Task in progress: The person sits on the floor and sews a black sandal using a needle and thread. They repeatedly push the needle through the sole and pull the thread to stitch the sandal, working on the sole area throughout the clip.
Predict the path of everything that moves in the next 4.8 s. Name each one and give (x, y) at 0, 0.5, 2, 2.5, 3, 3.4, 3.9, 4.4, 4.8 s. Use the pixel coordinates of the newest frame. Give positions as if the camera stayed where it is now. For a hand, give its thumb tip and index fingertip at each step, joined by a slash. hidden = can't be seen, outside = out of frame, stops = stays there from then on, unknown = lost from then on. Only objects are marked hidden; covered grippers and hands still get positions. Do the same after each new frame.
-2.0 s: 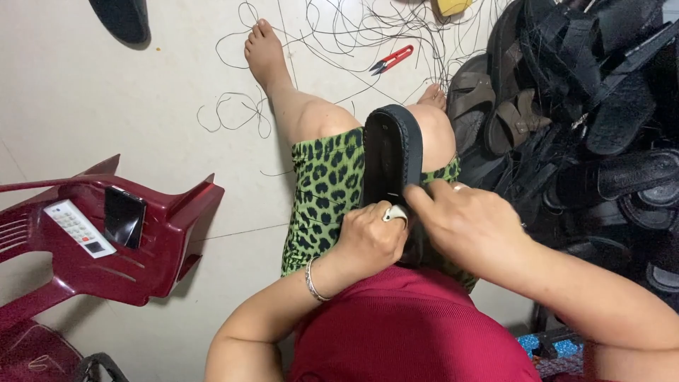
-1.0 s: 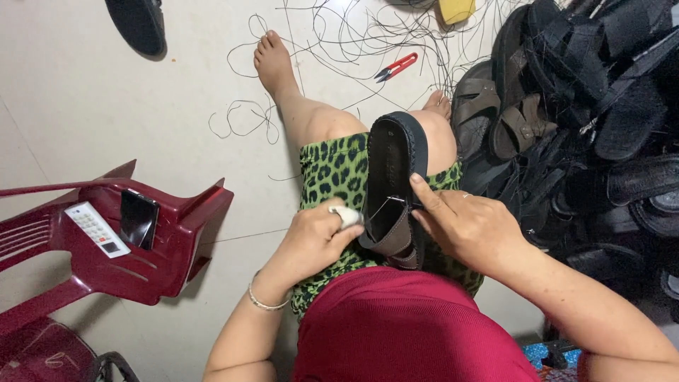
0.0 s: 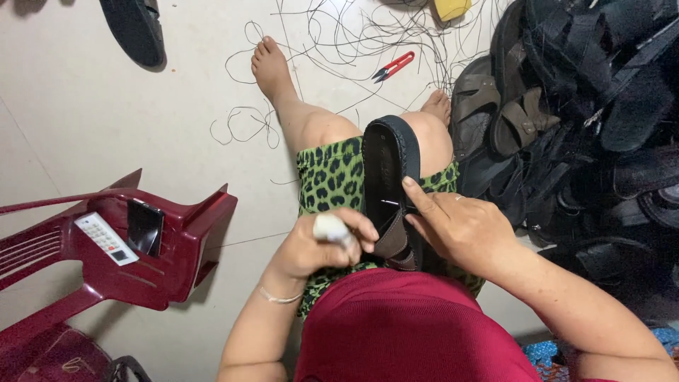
sewing awl needle: (405, 206) (467, 201) outside (616, 157) (537, 179) (463, 199) (430, 202) (401, 198) (402, 198)
black sewing thread: (386, 224) (390, 206) (453, 190) (342, 143) (371, 169) (372, 200) (378, 204) stops
left hand: (358, 261)/(367, 238) (365, 204)/(365, 186) (350, 245)/(327, 259) (294, 53)/(306, 34) (344, 144)/(345, 131) (186, 161)/(175, 178) (404, 178)/(395, 111) (413, 182)/(380, 137) (394, 221)/(377, 232)
right hand: (417, 217)/(405, 184) (492, 214)/(457, 175) outside (430, 232)/(428, 234) (468, 175)/(452, 200) (461, 216)/(452, 173) (439, 215)/(416, 199) (412, 204)/(411, 189) (415, 206)/(418, 201)

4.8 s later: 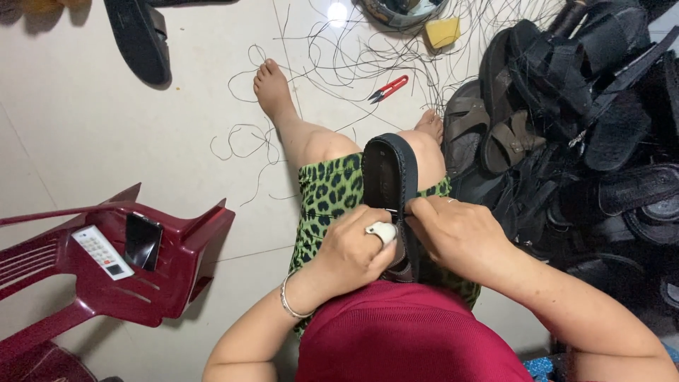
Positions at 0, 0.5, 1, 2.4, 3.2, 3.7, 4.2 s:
sewing awl needle: (401, 212) (405, 211) (406, 211) (455, 232) (443, 236) (459, 228) (474, 220)
black sewing thread: (383, 216) (391, 215) hidden (406, 224) (394, 212) (391, 207) (387, 201)
left hand: (393, 233)/(377, 244) (393, 244)/(394, 234) (399, 253)/(399, 247) (390, 207)/(378, 206) (390, 196)/(368, 218) (378, 238)/(395, 217) (329, 203)/(356, 203)
right hand: (413, 219)/(416, 214) (415, 217)/(413, 202) (414, 218)/(412, 199) (428, 233)/(428, 237) (420, 238)/(422, 254) (433, 205)/(430, 210) (457, 203)/(466, 177)

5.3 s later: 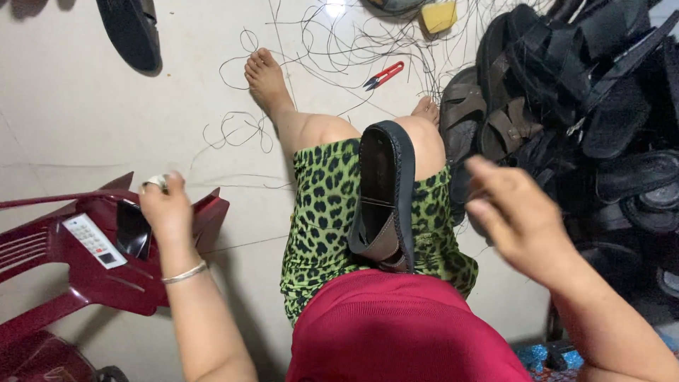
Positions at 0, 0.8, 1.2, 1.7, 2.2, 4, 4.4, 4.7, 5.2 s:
sewing awl needle: hidden (420, 199) (405, 197) (409, 201) hidden (487, 218) (429, 204) (424, 200) (392, 191)
black sewing thread: (373, 202) (359, 180) (366, 203) (392, 199) (406, 207) hidden (375, 197) (381, 201) hidden
left hand: (177, 172)/(176, 174) (400, 225)/(390, 152) (379, 218)/(368, 213) (385, 205)/(388, 196) (385, 189)/(368, 200) (387, 221)/(383, 207) (278, 168)/(235, 140) (398, 229)/(384, 145) (401, 223)/(387, 139)
right hand: (471, 205)/(473, 161) (429, 215)/(415, 199) (415, 208)/(412, 179) (431, 212)/(410, 182) (432, 223)/(434, 241) (446, 206)/(434, 190) (439, 224)/(412, 195) (438, 220)/(409, 195) (414, 201)/(404, 187)

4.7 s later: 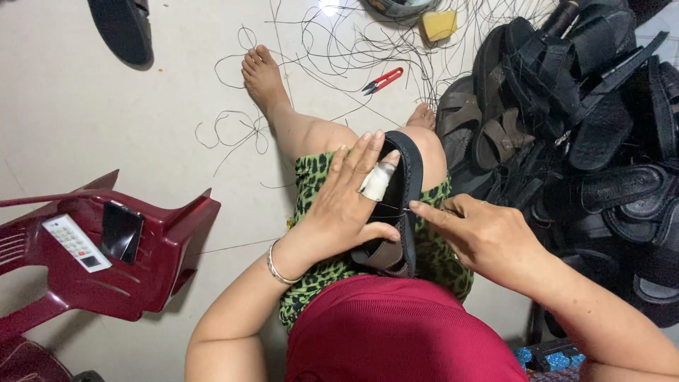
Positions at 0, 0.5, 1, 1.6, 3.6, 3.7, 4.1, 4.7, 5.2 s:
sewing awl needle: (429, 211) (398, 202) (405, 205) (482, 209) (485, 204) (476, 204) (432, 208) (401, 198) (406, 202)
left hand: (402, 239)/(395, 156) (404, 232)/(398, 150) (404, 248)/(405, 240) (378, 205)/(376, 190) (348, 227)/(345, 196) (228, 178)/(218, 161) (348, 189)/(291, 129) (406, 223)/(394, 139) (401, 250)/(402, 243)
right hand: (441, 231)/(414, 205) (420, 213)/(410, 198) (423, 213)/(415, 184) (475, 229)/(457, 201) (450, 219)/(452, 177) (459, 218)/(456, 166) (442, 225)/(416, 200) (420, 211)/(417, 191) (423, 210)/(418, 180)

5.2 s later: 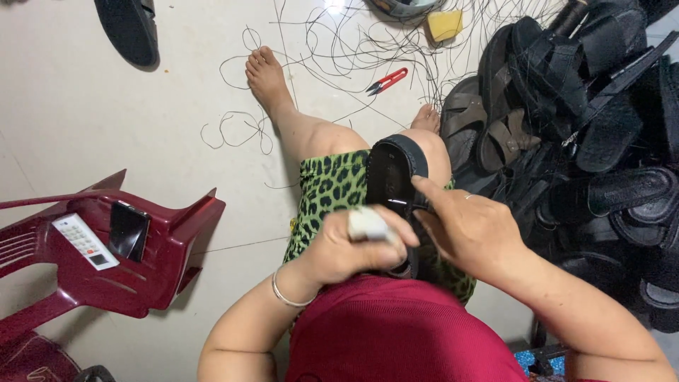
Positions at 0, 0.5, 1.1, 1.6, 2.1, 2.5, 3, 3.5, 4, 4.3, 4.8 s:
sewing awl needle: (408, 205) (498, 212) (481, 227) hidden hidden hidden (475, 207) (454, 205) (437, 203) (404, 196) (408, 200)
black sewing thread: hidden (398, 203) (391, 206) (383, 208) (455, 192) (379, 161) (381, 195) (379, 199) (385, 202) (385, 202) (390, 200)
left hand: (402, 254)/(403, 246) (381, 201)/(380, 189) (366, 192)/(353, 201) (350, 179)/(345, 208) (333, 245)/(306, 255) (268, 107)/(326, 88) (244, 72)/(339, 90) (199, 170)/(179, 172) (408, 180)/(418, 125) (411, 175)/(409, 124) (415, 244)/(423, 230)
right hand: (426, 213)/(421, 183) (509, 216)/(487, 183) (456, 223)/(452, 233) (436, 234)/(425, 241) outside/(676, 138) (426, 224)/(417, 206) (487, 172)/(461, 196) (461, 233)/(447, 193) (449, 225)/(422, 197) (416, 212)/(421, 194) (423, 208)/(421, 180)

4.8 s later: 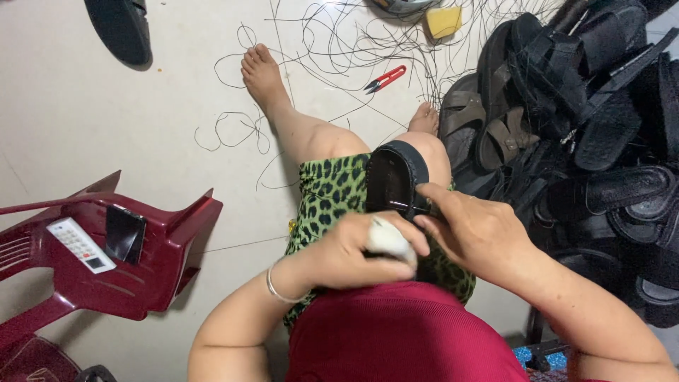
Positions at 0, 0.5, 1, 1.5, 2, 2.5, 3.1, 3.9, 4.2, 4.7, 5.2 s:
sewing awl needle: (408, 208) (504, 221) (495, 215) (485, 210) (474, 204) (489, 197) (434, 206) (411, 200) stops
black sewing thread: (391, 208) (397, 207) (393, 202) (388, 197) (384, 192) (378, 201) (394, 205) (394, 205) (393, 199) (391, 188) (397, 212)
left hand: (417, 256)/(424, 242) (377, 190)/(380, 181) (399, 239)/(415, 210) (352, 202)/(378, 183) (248, 72)/(286, 81) (172, 150)/(185, 173) (409, 230)/(405, 143) (413, 222)/(402, 157) (418, 257)/(421, 234) (374, 208)/(375, 195) (409, 262)/(398, 261)
right hand: (424, 216)/(422, 189) (513, 229)/(493, 183) (405, 236)/(395, 226) (533, 160)/(533, 143) (479, 158)/(473, 199) (477, 207)/(473, 161) (453, 225)/(423, 201) (424, 203)/(424, 185) (433, 207)/(423, 180) (425, 208)/(421, 184) (425, 210)/(424, 186)

